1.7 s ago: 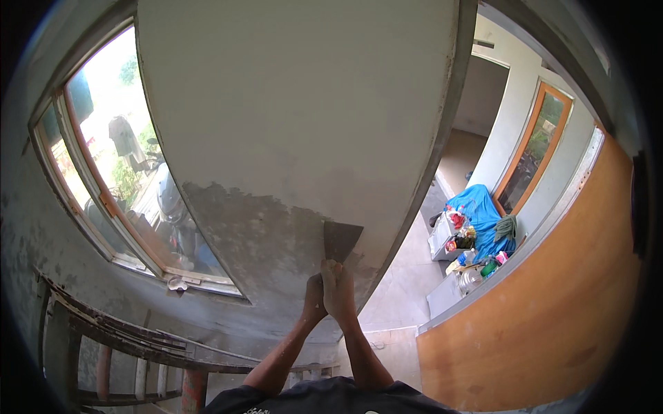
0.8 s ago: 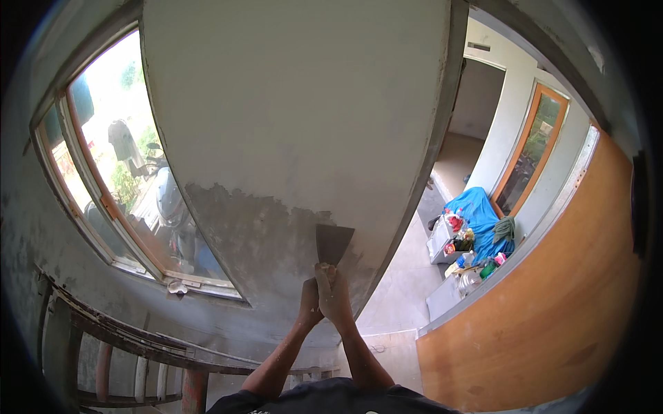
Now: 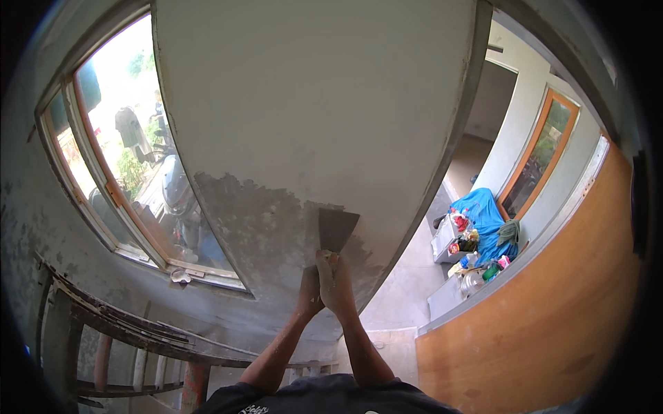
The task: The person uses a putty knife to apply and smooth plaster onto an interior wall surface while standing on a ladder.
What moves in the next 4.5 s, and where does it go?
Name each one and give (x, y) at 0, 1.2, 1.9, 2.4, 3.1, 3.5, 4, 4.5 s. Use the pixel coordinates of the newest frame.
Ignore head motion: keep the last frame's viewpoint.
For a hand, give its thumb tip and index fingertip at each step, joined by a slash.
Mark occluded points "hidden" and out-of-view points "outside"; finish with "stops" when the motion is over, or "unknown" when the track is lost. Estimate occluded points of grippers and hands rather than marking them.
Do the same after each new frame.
metal putty knife with black and yellow handle: (333, 241) (343, 250) (345, 268) (346, 259) (350, 265) (362, 245) (357, 262) (342, 273)
left hand: (340, 276)/(334, 271) (345, 280)/(338, 273) (345, 297)/(338, 290) (350, 287)/(344, 284) (355, 292)/(350, 288) (365, 277)/(358, 273) (364, 290)/(358, 285) (348, 301)/(342, 298)
right hand: (321, 254)/(319, 265) (331, 260)/(326, 270) (336, 274)/(331, 283) (337, 267)/(334, 276) (340, 275)/(339, 283) (348, 257)/(345, 267) (342, 275)/(343, 283) (330, 285)/(330, 290)

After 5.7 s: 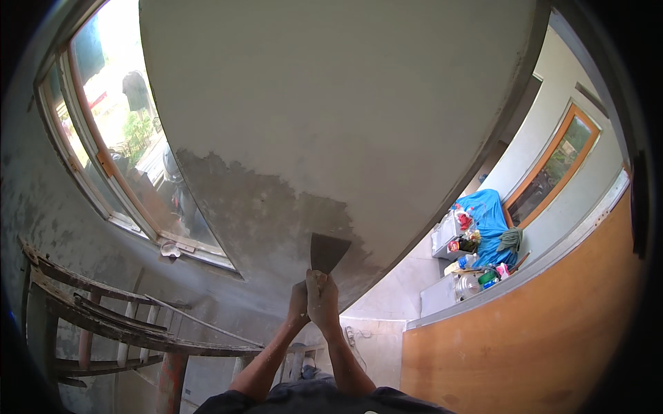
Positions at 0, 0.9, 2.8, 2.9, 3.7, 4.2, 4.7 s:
metal putty knife with black and yellow handle: (323, 263) (326, 246) (326, 325) (330, 325) (335, 315) (330, 275) (329, 270)
left hand: (326, 287)/(321, 285) (329, 276)/(325, 271) (320, 349)/(316, 351) (320, 350)/(315, 352) (300, 354)/(303, 347) (325, 317)/(316, 293) (335, 297)/(335, 285)
right hand: (313, 271)/(312, 275) (313, 259)/(313, 260) (317, 332)/(311, 336) (319, 331)/(313, 334) (337, 323)/(321, 326) (330, 286)/(319, 298) (324, 282)/(318, 291)

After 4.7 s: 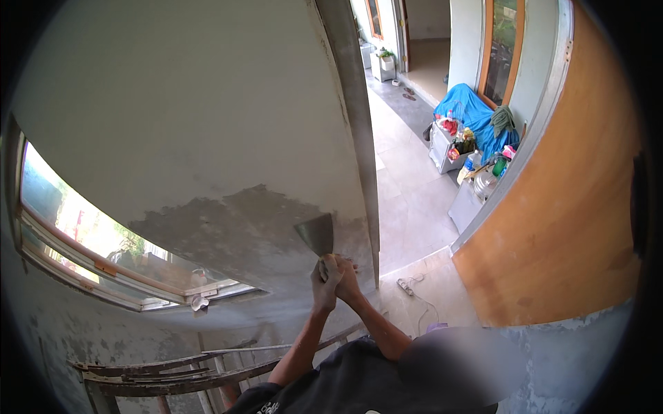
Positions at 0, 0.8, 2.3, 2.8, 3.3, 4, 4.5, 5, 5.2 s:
metal putty knife with black and yellow handle: (322, 246) (324, 248) (324, 245) (324, 243) (321, 242) (328, 246) (324, 239) (315, 216) (324, 240)
left hand: (341, 268)/(338, 256) (349, 263)/(347, 266) (341, 257)/(342, 263) (340, 253)/(343, 261) (339, 252)/(341, 260) (344, 255)/(344, 261) (342, 252)/(344, 260) (335, 236)/(338, 244) (340, 249)/(340, 258)
right hand: (323, 260)/(325, 271) (324, 262)/(325, 267) (325, 257)/(327, 268) (326, 254)/(328, 265) (324, 252)/(326, 264) (326, 255)/(331, 267) (326, 250)/(328, 264) (320, 237)/(323, 252) (324, 249)/(325, 259)

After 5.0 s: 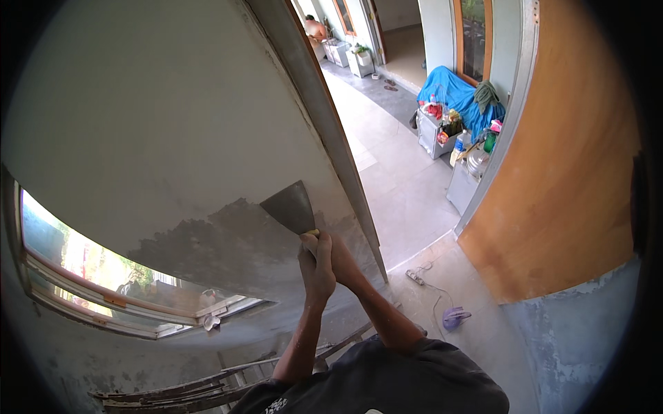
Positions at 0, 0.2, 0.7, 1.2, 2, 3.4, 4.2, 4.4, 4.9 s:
metal putty knife with black and yellow handle: (301, 221) (315, 245) (325, 254) (327, 250) (329, 255) (319, 248) (315, 243) (315, 240) (340, 242)
left hand: (324, 239)/(329, 246) (332, 251)/(335, 260) (343, 258)/(345, 267) (343, 255)/(346, 263) (344, 259)/(348, 268) (336, 252)/(339, 262) (333, 251)/(340, 259) (335, 250)/(342, 258) (338, 266)/(352, 265)
right hand: (309, 242)/(316, 256) (317, 253)/(320, 262) (328, 264)/(332, 271) (328, 259)/(333, 270) (330, 263)/(335, 273) (321, 257)/(325, 265) (320, 253)/(325, 263) (321, 250)/(324, 262) (350, 253)/(341, 268)

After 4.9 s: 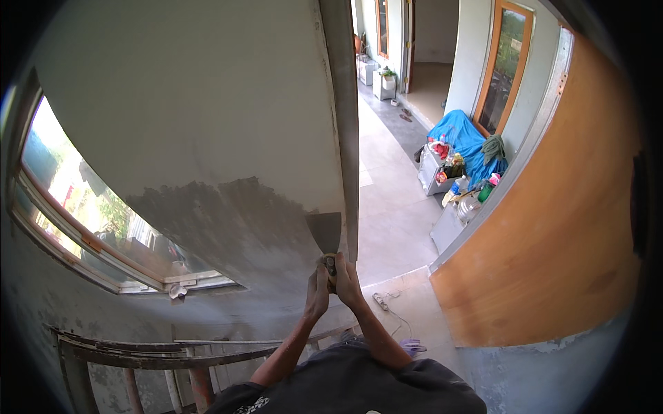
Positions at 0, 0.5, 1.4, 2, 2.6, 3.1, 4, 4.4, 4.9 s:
metal putty knife with black and yellow handle: (328, 244) (333, 246) (317, 244) (319, 239) (320, 240) (321, 243) (311, 211) (314, 217) (317, 223)
left hand: (321, 266)/(332, 269) (330, 271)/(339, 265) (332, 264)/(331, 263) (332, 258)/(334, 257) (332, 258)/(334, 258) (333, 257)/(336, 258) (325, 232)/(326, 232) (325, 236)/(328, 238) (328, 239)/(329, 241)
right hand: (335, 257)/(322, 269) (327, 259)/(328, 263) (315, 254)/(319, 273) (318, 247)/(321, 267) (317, 249)/(323, 268) (317, 249)/(322, 267) (310, 222)/(314, 243) (310, 225)/(315, 247) (313, 231)/(316, 250)

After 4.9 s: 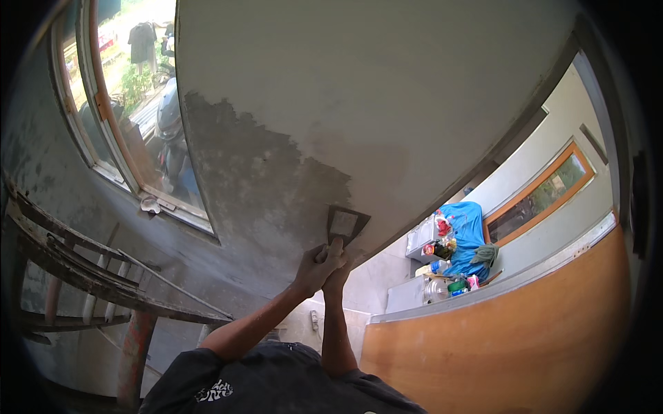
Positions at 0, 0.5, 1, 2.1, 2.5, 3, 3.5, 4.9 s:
metal putty knife with black and yellow handle: (340, 236) (339, 239) (336, 243) (320, 259) (313, 262) (315, 261) (321, 260) (315, 251)
left hand: (341, 257)/(338, 257) (342, 257)/(339, 259) (338, 262)/(334, 264) (325, 274)/(321, 277) (321, 277)/(318, 279) (323, 274)/(320, 275) (328, 273)/(324, 275) (321, 267)/(322, 267)
right hand: (333, 241)/(323, 259) (332, 244)/(322, 261) (329, 248)/(318, 264) (316, 261)/(307, 276) (308, 266)/(301, 279) (312, 263)/(305, 275) (318, 262)/(310, 275) (313, 253)/(306, 264)

